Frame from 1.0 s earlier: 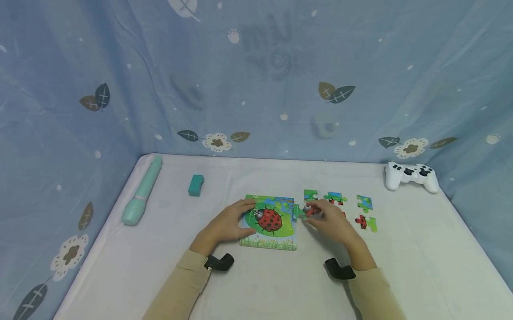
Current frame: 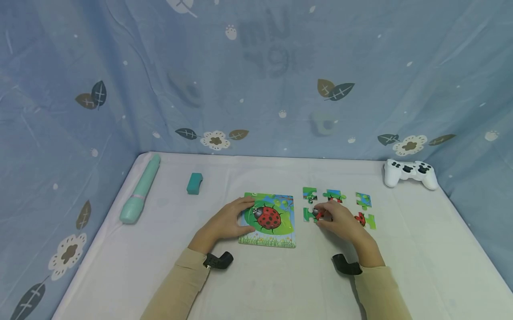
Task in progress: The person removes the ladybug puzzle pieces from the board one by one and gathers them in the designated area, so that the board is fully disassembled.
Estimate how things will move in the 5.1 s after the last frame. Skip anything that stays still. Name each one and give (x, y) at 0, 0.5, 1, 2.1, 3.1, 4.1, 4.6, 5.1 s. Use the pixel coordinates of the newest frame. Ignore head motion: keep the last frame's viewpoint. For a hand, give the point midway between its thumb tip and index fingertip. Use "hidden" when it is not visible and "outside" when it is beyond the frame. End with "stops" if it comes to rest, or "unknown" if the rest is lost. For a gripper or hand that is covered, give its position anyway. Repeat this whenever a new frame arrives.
light green and white corner puzzle piece: (286, 236) (286, 236) (286, 236) (284, 233) (288, 230) (369, 239) stops
left hand: (256, 217) (256, 217) (260, 218) (271, 236) stops
right hand: (318, 217) (312, 216) (288, 230) (283, 234) (289, 228) (370, 239) stops

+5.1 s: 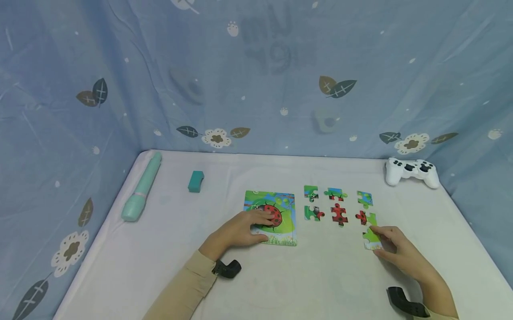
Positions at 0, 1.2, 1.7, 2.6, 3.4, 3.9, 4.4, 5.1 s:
grass edge puzzle piece with ladybug legs: (270, 236) (270, 236) (267, 235) (267, 234) (267, 233) (269, 232) (271, 229) (314, 229)
left hand: (273, 233) (267, 229) stops
right hand: (374, 240) (295, 230) (268, 233) (268, 234) (269, 234) (272, 233) (274, 230) (318, 231)

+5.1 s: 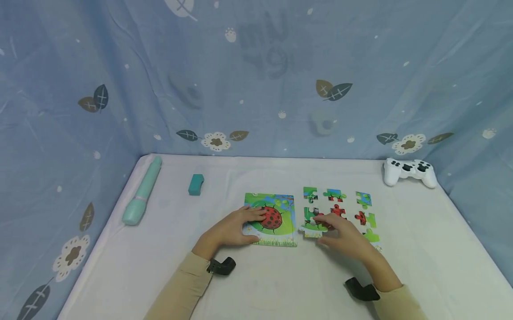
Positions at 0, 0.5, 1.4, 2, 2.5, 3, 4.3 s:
grass edge puzzle piece with ladybug legs: (313, 229) (343, 240) stops
corner puzzle piece with leaf and grass: (250, 231) (250, 231) (250, 231) (250, 231) (250, 231) (252, 236) (289, 232)
right hand: (318, 231) (347, 241) (349, 239) (320, 236) (266, 235) (259, 237) (294, 234)

